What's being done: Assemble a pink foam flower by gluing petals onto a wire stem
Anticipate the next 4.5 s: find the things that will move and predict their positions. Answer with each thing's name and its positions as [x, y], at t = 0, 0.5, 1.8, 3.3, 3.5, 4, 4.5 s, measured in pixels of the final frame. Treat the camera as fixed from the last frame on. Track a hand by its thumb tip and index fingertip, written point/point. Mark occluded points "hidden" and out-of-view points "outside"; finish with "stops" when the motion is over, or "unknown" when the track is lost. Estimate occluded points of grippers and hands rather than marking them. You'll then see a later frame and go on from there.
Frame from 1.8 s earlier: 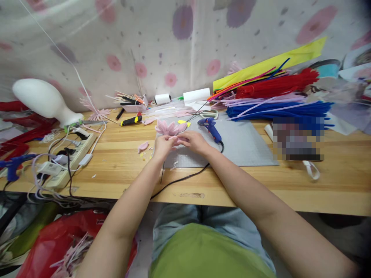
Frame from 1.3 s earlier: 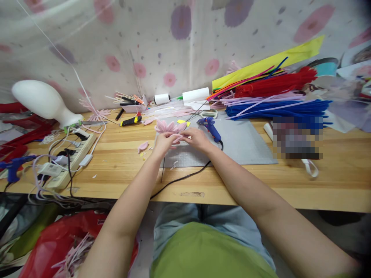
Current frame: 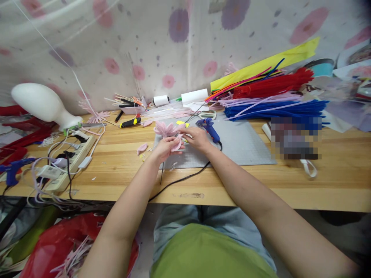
pink foam petal: [177, 144] [176, 142] [182, 135] [180, 137] stops
right hand: [182, 135]/[177, 131] [182, 136]/[176, 133] [204, 133]/[209, 138] [200, 137]/[207, 140] stops

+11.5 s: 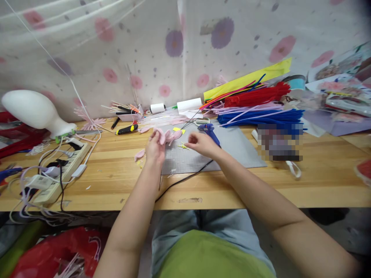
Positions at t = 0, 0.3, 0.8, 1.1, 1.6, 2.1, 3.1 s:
pink foam petal: [161, 137] [175, 137] [199, 122] [186, 130] [181, 130] stops
left hand: [159, 132]/[157, 131] [171, 137]/[171, 135] [159, 140]/[157, 145] [169, 138]/[169, 141] [166, 134]/[173, 139] [168, 135]/[176, 142] [173, 138]/[175, 146]
right hand: [187, 144]/[191, 143] [178, 144]/[175, 134] [191, 124]/[194, 124] [182, 134]/[185, 133] [176, 135]/[180, 132] [174, 137]/[178, 134] [175, 138]/[178, 125]

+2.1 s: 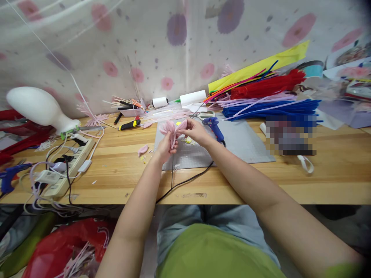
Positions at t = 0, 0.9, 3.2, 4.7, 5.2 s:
left hand: [171, 130]/[179, 136] [176, 133]/[178, 141] [181, 133]/[182, 140] [179, 133]/[183, 136] [179, 137]/[183, 141]
right hand: [177, 132]/[181, 128] [178, 133]/[181, 119] unknown

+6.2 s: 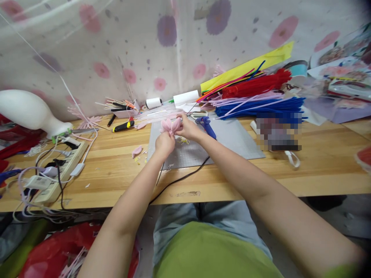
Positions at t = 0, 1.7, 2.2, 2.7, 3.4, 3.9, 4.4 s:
pink flower on wire stem: [172, 126] [164, 129] [164, 129] [166, 128] [156, 121] [156, 125] [153, 129]
left hand: [172, 133]/[172, 138] [167, 131]/[170, 140] [167, 132]/[170, 138] [171, 135]/[177, 135] [165, 126]/[166, 128] [167, 131]/[164, 134] [155, 133]/[157, 135]
right hand: [175, 134]/[175, 119] [170, 133]/[164, 119] [168, 125]/[169, 104] [173, 133]/[168, 118] [167, 126]/[159, 111] [166, 130]/[159, 120] [178, 129]/[176, 126]

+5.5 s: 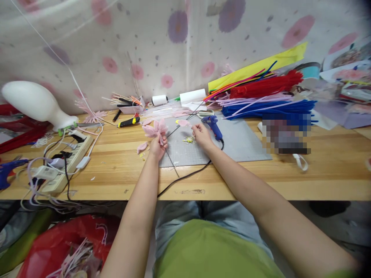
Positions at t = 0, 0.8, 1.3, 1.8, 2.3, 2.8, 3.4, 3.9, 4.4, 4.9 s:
pink flower on wire stem: [157, 131] [149, 130] [145, 135] stops
blue hot glue gun: [213, 124] [213, 124] [213, 124] [213, 124] [213, 124] [213, 124] [211, 122] [204, 128] stops
pink foam petal: [183, 123] [176, 134] [179, 139] [179, 137] [179, 138] [174, 136] [176, 135] [176, 137] stops
left hand: [160, 131]/[164, 134] [155, 136]/[154, 137] [182, 139]/[179, 135] [187, 138]/[182, 136] [186, 139]/[181, 138] [182, 136]/[177, 137] stops
right hand: [192, 126]/[191, 130] [185, 132]/[190, 137] [187, 135]/[190, 140] [182, 134]/[185, 136] [182, 136]/[184, 138] [189, 127]/[190, 127] [206, 128]/[213, 129] [199, 134]/[202, 140] [196, 136]/[203, 141] [195, 135]/[203, 141]

